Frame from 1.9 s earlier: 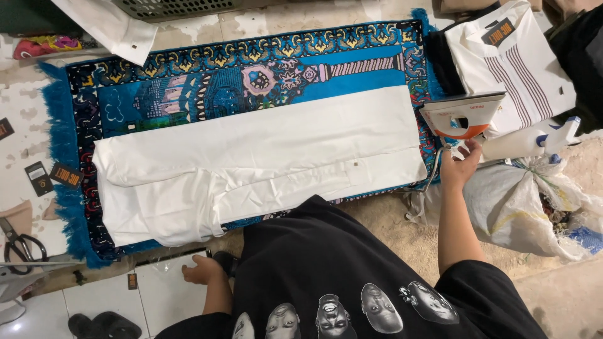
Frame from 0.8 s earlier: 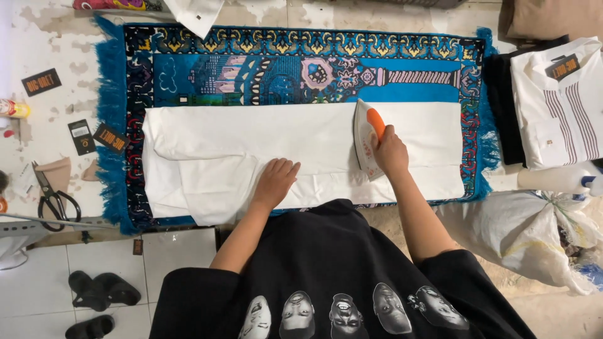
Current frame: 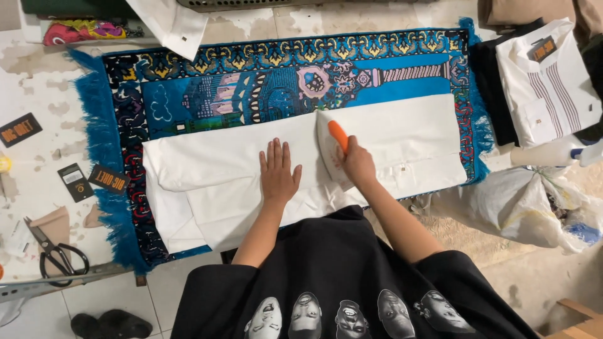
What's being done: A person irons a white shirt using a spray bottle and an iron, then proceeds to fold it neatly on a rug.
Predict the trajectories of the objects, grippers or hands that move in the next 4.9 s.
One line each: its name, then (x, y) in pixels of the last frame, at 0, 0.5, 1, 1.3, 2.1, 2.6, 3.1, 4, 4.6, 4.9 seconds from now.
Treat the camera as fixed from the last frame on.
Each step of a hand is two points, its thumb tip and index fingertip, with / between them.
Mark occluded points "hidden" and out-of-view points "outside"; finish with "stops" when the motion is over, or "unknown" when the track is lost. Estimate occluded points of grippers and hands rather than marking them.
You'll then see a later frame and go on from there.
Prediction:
white iron with orange handle: (334, 146) (396, 126) (397, 126) (442, 122) (453, 126) (370, 138) (258, 146) (245, 139) (286, 137) (374, 125)
left hand: (299, 165)/(286, 145) (295, 167)/(282, 145) (290, 171)/(292, 151) (292, 174)/(291, 155) (341, 174)/(331, 154) (230, 161)/(212, 150) (174, 167)/(154, 155) (163, 177)/(139, 168) (165, 181)/(142, 170) (168, 180)/(144, 168)
right hand: (340, 148)/(351, 147) (401, 132)/(405, 125) (403, 132)/(413, 129) (445, 125)/(452, 120) (457, 130)/(462, 123) (376, 144)/(374, 132) (272, 151)/(266, 141) (256, 146)/(254, 133) (298, 142)/(298, 128) (379, 132)/(381, 118)

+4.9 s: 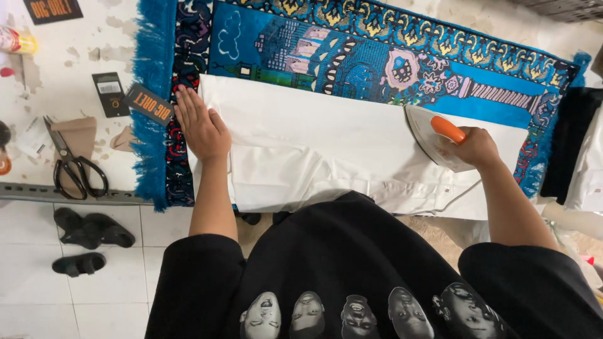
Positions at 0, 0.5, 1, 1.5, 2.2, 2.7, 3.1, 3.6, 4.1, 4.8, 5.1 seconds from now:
white iron with orange handle: (440, 137) (322, 136) (465, 152) (409, 138) (440, 144) (279, 116) (258, 101) (477, 168) (557, 172) (534, 181) (534, 181)
left hand: (210, 110)/(190, 88) (209, 106)/(189, 83) (213, 100)/(194, 77) (216, 105)/(189, 83) (206, 107)/(182, 84) (179, 108)/(154, 86) (177, 112)/(153, 88) (204, 129)/(180, 104) (399, 165)/(413, 142) (393, 205)/(386, 185) (282, 259)/(270, 255)
right hand: (442, 148)/(449, 133) (346, 149)/(345, 141) (477, 159)/(485, 155) (441, 161)/(444, 152) (456, 152)/(456, 148) (277, 129)/(282, 114) (268, 115)/(274, 104) (503, 192)/(505, 182) (582, 198)/(586, 198) (535, 249)/(562, 255) (574, 244)/outside

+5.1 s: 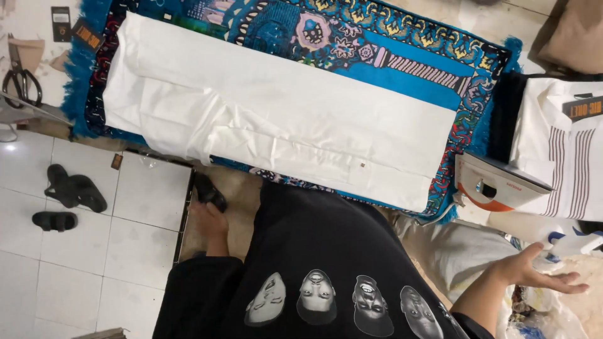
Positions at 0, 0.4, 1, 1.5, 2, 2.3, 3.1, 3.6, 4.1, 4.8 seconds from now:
white spray bottle with blue nozzle: (540, 230) (532, 238) (451, 254) (338, 206) (319, 199) (312, 194) (309, 190) (310, 183) (300, 180) (350, 203)
plain white long-sleeved shirt: (275, 117) (275, 117) (275, 117) (275, 117) (283, 104) (278, 104) (262, 109) (258, 93) (253, 94) (266, 114)
left hand: (209, 204)/(201, 201) (216, 209)/(223, 218) (137, 151)/(129, 146) (123, 44)/(111, 33) (116, 30)/(121, 24) (116, 24)/(121, 22) (114, 25)/(109, 15) (94, 87)/(114, 105) (112, 104)/(118, 103) (112, 125)/(99, 123)
right hand: (542, 246)/(594, 287) (546, 241)/(571, 260) (467, 254)/(462, 240) (301, 197)/(303, 186) (275, 184)/(283, 170) (268, 179)/(276, 165) (271, 176)/(276, 169) (278, 172)/(283, 166) (267, 171)/(275, 158) (335, 187)/(347, 182)

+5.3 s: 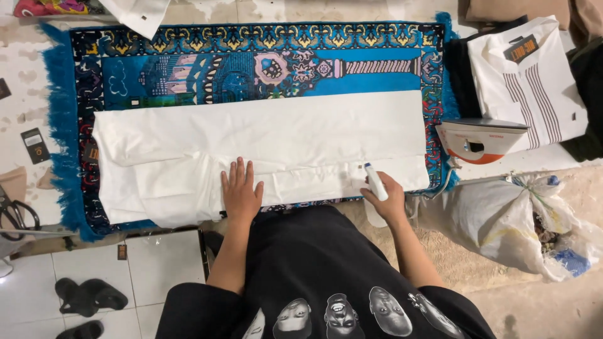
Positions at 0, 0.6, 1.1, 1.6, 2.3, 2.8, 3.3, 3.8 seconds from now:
white spray bottle with blue nozzle: (376, 196) (294, 163) (248, 152) (367, 181) (382, 197) (516, 173) (515, 165) (515, 165)
plain white long-sleeved shirt: (264, 155) (264, 155) (264, 155) (275, 140) (263, 139) stops
left hand: (260, 182)/(250, 162) (233, 185)/(217, 170) (168, 199)/(149, 196) (174, 203)/(160, 201) (203, 191)/(181, 194) (254, 180)/(237, 166) (253, 180)/(230, 171) (251, 164)/(236, 150)
right hand: (362, 193)/(369, 178) (269, 174)/(264, 158) (201, 165)/(193, 151) (324, 175)/(330, 163) (371, 191)/(380, 180) (546, 155)/(559, 166) (515, 163)/(555, 175) (467, 140)/(476, 142)

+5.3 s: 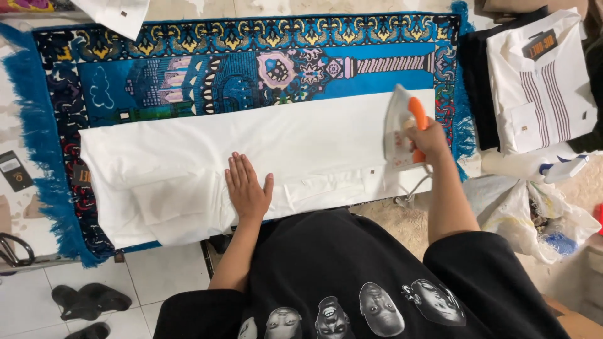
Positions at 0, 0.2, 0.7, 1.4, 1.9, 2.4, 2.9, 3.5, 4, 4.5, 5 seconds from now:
white iron with orange handle: (407, 126) (332, 143) (428, 116) (285, 142) (131, 157) (171, 141) (112, 164) (309, 129) (394, 128) (289, 150) (479, 144)
plain white long-sleeved shirt: (259, 167) (259, 167) (259, 167) (259, 167) (259, 167) (257, 161) (269, 162) (266, 163) (272, 163) stops
left hand: (271, 174)/(244, 155) (272, 174)/(244, 155) (273, 172)/(245, 154) (140, 155)/(122, 145) (92, 177)/(80, 165) (145, 234)/(138, 233) (149, 234)/(154, 234) (143, 230)/(144, 229) (144, 230)/(141, 228) (149, 227)/(144, 225) (159, 227)/(150, 231)
right hand: (410, 131)/(412, 122) (337, 150)/(340, 138) (426, 118)/(434, 112) (294, 146)/(297, 134) (163, 158)/(162, 147) (199, 139)/(209, 125) (155, 164)/(153, 154) (330, 130)/(333, 115) (403, 126)/(403, 123) (304, 157)/(303, 144) (472, 137)/(476, 134)

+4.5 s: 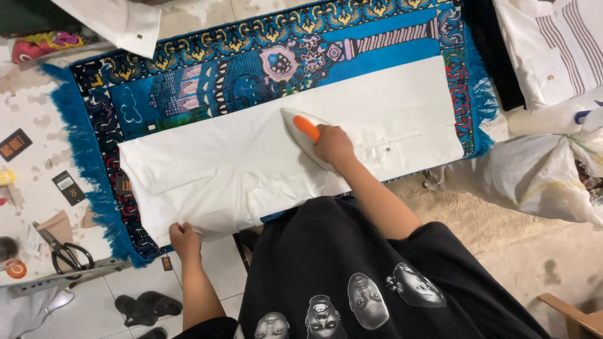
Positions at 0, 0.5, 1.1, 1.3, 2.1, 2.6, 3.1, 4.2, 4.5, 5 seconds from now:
white iron with orange handle: (307, 137) (500, 111) (532, 133) (536, 145) (482, 138) stops
plain white long-sleeved shirt: (294, 153) (297, 154) (286, 160) (290, 158) (290, 150) (270, 161) (274, 155) (279, 143) stops
left hand: (185, 223)/(180, 222) (194, 223)/(185, 228) (210, 246)/(199, 245) (213, 240)/(207, 243) (219, 276)/(219, 264) (166, 249)/(186, 233) (171, 178)/(193, 164) (170, 193)/(149, 182) (173, 170)/(148, 160) (193, 154)/(159, 141)
right hand: (323, 146)/(321, 135) (494, 112)/(498, 109) (500, 142)/(502, 142) (489, 151)/(516, 149) (307, 189)/(304, 183) (199, 312)/(187, 269) (211, 229)/(223, 184) (338, 109)/(340, 99) (353, 106)/(354, 98) (366, 118)/(371, 112)

